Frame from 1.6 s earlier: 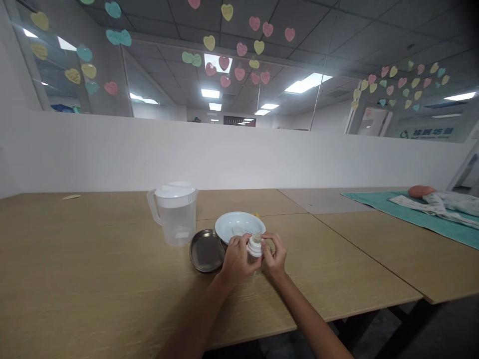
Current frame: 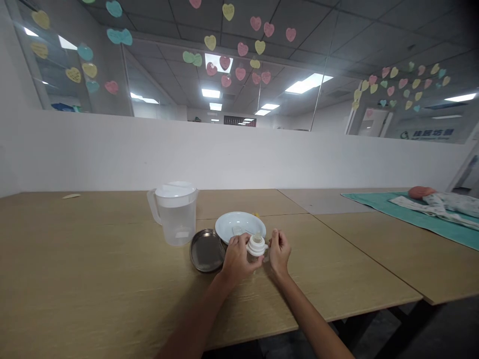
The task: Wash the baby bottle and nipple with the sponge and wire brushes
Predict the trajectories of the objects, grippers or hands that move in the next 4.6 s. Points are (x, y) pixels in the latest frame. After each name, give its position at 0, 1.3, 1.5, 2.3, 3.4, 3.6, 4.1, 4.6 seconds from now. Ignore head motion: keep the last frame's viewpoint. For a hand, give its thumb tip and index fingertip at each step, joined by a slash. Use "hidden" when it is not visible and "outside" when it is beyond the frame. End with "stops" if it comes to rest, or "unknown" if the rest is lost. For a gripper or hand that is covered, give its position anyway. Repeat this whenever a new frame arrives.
white bottle collar ring: (257, 242) (255, 238) (260, 230) (281, 224) (277, 224) (279, 224) (268, 229) (265, 228)
clear silicone nipple: (257, 237) (258, 231) (264, 222) (289, 229) (285, 228) (287, 228) (270, 230) (266, 227)
right hand: (275, 231)/(274, 244) (256, 240)/(254, 233) (263, 233)/(263, 228) (280, 227)/(281, 224) (277, 229)/(281, 226) (278, 229)/(279, 224) (263, 234)/(275, 227) (262, 232)/(269, 224)

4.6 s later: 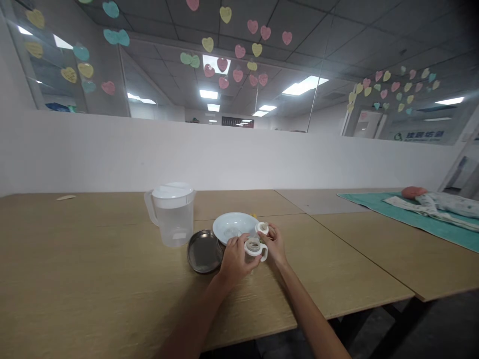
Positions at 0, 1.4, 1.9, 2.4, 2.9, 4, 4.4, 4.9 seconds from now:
white bottle collar ring: (262, 228) (258, 228) (258, 229) (258, 229) (258, 229) (262, 240) stops
left hand: (258, 257)/(251, 237) (240, 239)/(242, 240) (237, 236)/(240, 233) (240, 238)/(241, 231) (239, 238)/(239, 233) (257, 256)/(261, 246) (263, 260)/(269, 259) (262, 251)/(268, 255)
right hand: (259, 233)/(266, 225) (261, 230)/(265, 225) (261, 230)/(263, 224) (261, 230)/(262, 225) (262, 230)/(262, 225) (255, 252)/(258, 248) (255, 245)/(260, 235) (259, 239)/(259, 236)

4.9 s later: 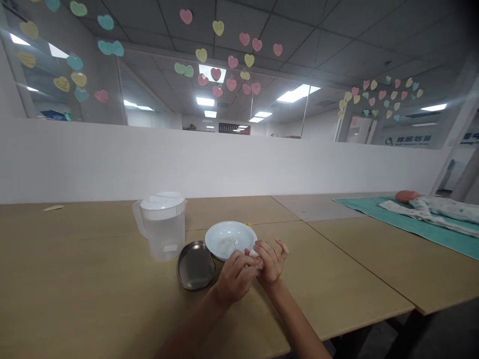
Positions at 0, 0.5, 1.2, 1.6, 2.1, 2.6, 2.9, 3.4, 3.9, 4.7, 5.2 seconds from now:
white bottle collar ring: (254, 254) (240, 223) (247, 228) (242, 238) (240, 246) stops
clear silicone nipple: hidden hidden (216, 239) (223, 246) (227, 246) stops
clear plastic pitcher with white lid: (165, 226) (165, 226) (165, 226) (165, 226) (165, 226) (165, 226) (165, 225) (171, 217) (200, 222) (202, 229) (207, 229)
left hand: (254, 268)/(259, 272) (242, 234)/(240, 234) (222, 237)/(221, 236) (223, 246)/(227, 243) (224, 249)/(226, 241) (174, 232)/(139, 234) (182, 235)/(143, 235) (183, 235)/(150, 229) (199, 241)/(184, 224) (200, 247)/(173, 231) (202, 247)/(181, 230)
right hand: (252, 253)/(251, 249) (239, 226)/(236, 223) (238, 228)/(245, 224) (235, 239)/(239, 236) (242, 244)/(240, 247) (243, 245)/(243, 251) (243, 245)/(242, 251) (243, 244)/(241, 248) (242, 243)/(240, 247) (238, 255)/(235, 253) (238, 256)/(238, 257)

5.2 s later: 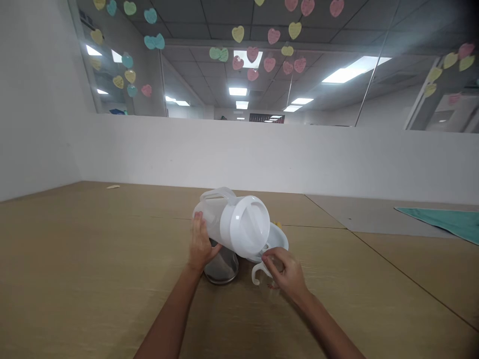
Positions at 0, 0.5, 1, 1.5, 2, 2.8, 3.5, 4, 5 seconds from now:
clear plastic pitcher with white lid: (232, 222) (232, 225) (236, 228) (217, 209) (189, 207) (190, 210) (192, 214) stops
yellow sponge brush with green handle: (280, 225) (280, 225) (280, 225) (280, 225) (280, 225) (280, 225) (287, 229) (281, 226) (293, 222)
left hand: (226, 240)/(205, 221) (227, 240)/(211, 224) (229, 244)/(210, 224) (219, 232)/(190, 216) (204, 224)/(170, 219) (205, 223)/(172, 221) (252, 227)/(254, 224) (258, 246)/(255, 242) (253, 238)/(253, 240)
right hand: (264, 259)/(264, 259) (264, 260)/(264, 258) (265, 260)/(265, 257) (264, 260)/(263, 257) (301, 242)/(291, 241) unknown

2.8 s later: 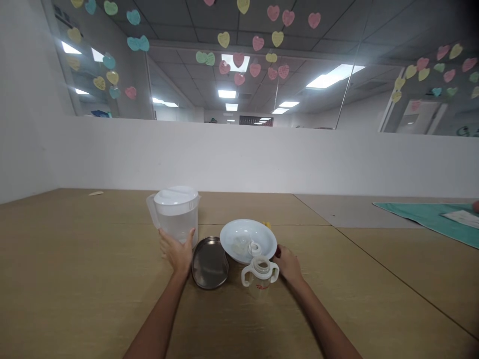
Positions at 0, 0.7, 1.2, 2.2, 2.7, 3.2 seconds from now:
clear silicone nipple: (240, 245) (240, 245) hidden hidden (244, 225) (250, 204)
yellow sponge brush with green handle: (269, 225) (276, 230) (270, 227) (280, 222) (282, 217) (267, 220)
left hand: (194, 229)/(159, 228) (240, 230)/(243, 227) (248, 248)/(244, 244) (242, 241)/(242, 243) (247, 228)/(251, 227) (249, 206)/(251, 207)

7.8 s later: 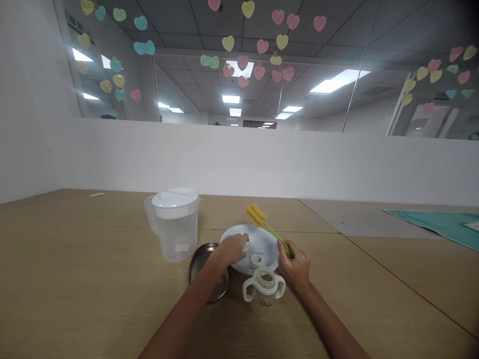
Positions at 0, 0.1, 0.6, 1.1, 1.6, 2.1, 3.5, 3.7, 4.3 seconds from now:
left hand: (241, 254)/(248, 243) (241, 254)/(248, 242) (240, 258)/(244, 241) (249, 262)/(244, 247) (239, 259)/(247, 237) (241, 250)/(246, 232) (256, 254)/(246, 252) (252, 253)/(245, 253) (242, 247)/(244, 247)

